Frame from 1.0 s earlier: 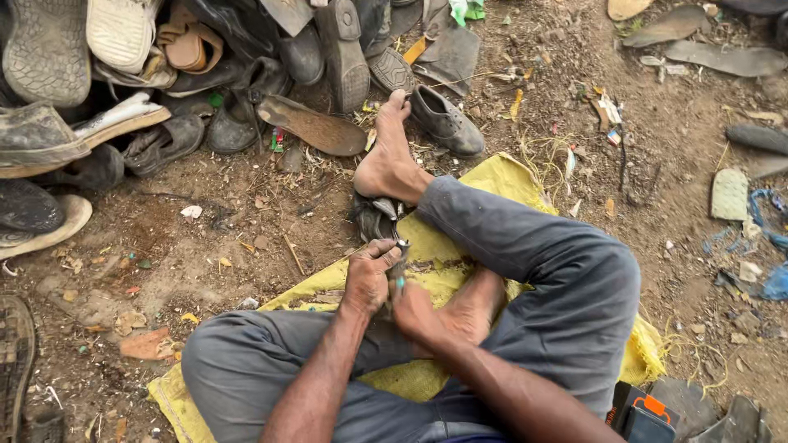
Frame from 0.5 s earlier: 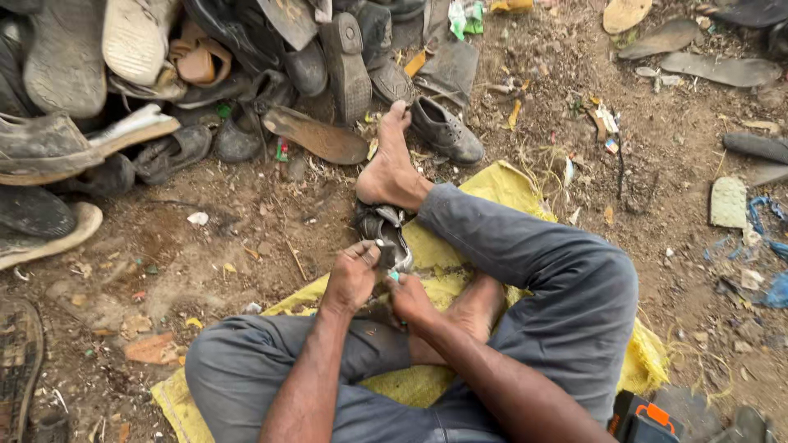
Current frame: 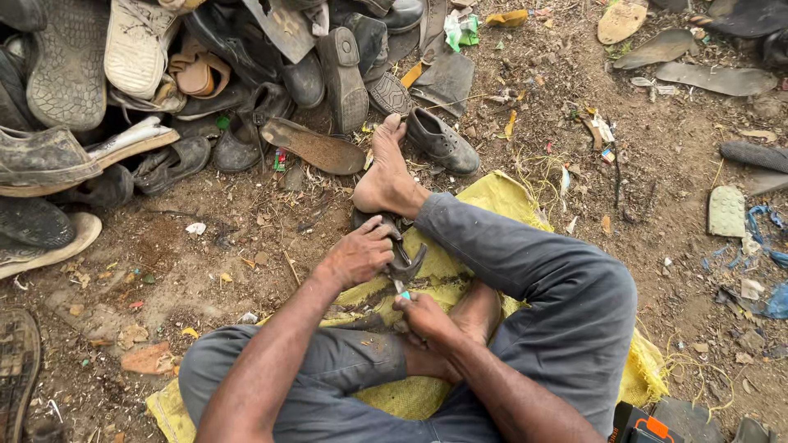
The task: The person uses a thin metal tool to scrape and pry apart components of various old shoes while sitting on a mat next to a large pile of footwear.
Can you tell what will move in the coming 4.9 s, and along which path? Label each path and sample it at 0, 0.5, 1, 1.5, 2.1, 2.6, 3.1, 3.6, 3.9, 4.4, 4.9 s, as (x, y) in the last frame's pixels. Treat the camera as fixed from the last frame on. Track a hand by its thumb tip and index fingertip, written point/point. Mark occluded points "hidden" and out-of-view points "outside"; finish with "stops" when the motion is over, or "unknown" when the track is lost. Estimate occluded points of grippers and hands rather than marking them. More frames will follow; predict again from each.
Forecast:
thin knife with teal handle: (404, 294) (402, 273) (416, 277) (381, 273) (372, 309) (389, 278) (380, 302) (363, 297) (402, 296) (393, 290) (384, 285)
black leather shoe (upper): (394, 250) (356, 252) (357, 250) (356, 245) (353, 241) (361, 226) (367, 236) (355, 235) (331, 235) (332, 239) (330, 246)
left hand: (384, 263)/(384, 260) (391, 250)/(385, 250) (380, 234)/(370, 232) (367, 234)/(362, 230) (342, 226)/(348, 230) (376, 238)/(364, 239) (372, 234)/(372, 236) (345, 220)/(347, 223) (347, 237)/(335, 239) (342, 249)/(328, 252) (330, 257)/(319, 262)
right hand: (397, 300)/(396, 311) (399, 277)/(406, 296) (418, 284)/(418, 288) (375, 278)/(379, 286) (374, 317)/(379, 315) (387, 277)/(389, 282) (376, 305)/(383, 309) (357, 302)/(360, 305) (406, 310)/(405, 297) (375, 242)/(364, 224) (374, 259)/(374, 258)

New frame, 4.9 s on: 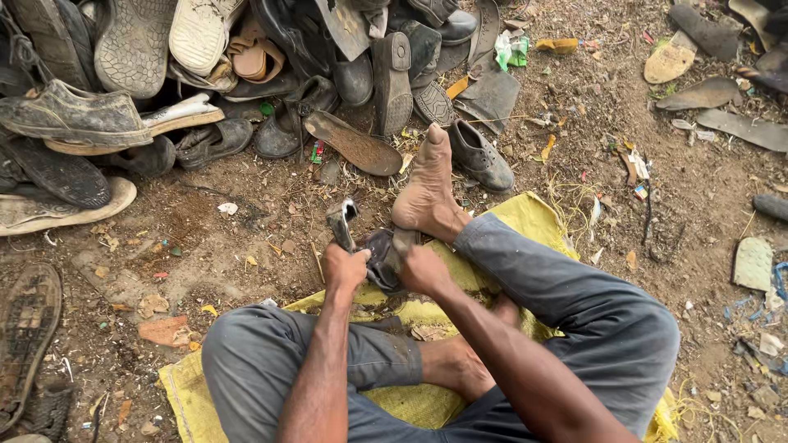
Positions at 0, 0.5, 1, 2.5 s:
thin knife with teal handle: (413, 290) (404, 284) (437, 282) (444, 271)
black leather shoe (upper): (363, 244) (341, 270) (373, 232) (473, 176)
left hand: (362, 255)/(351, 258) (346, 277)/(331, 275) (376, 254)/(360, 248) (492, 169)/(476, 138)
right hand: (403, 263)/(403, 262) (408, 295)/(403, 293) (446, 293)/(437, 279) (445, 281)/(437, 266)

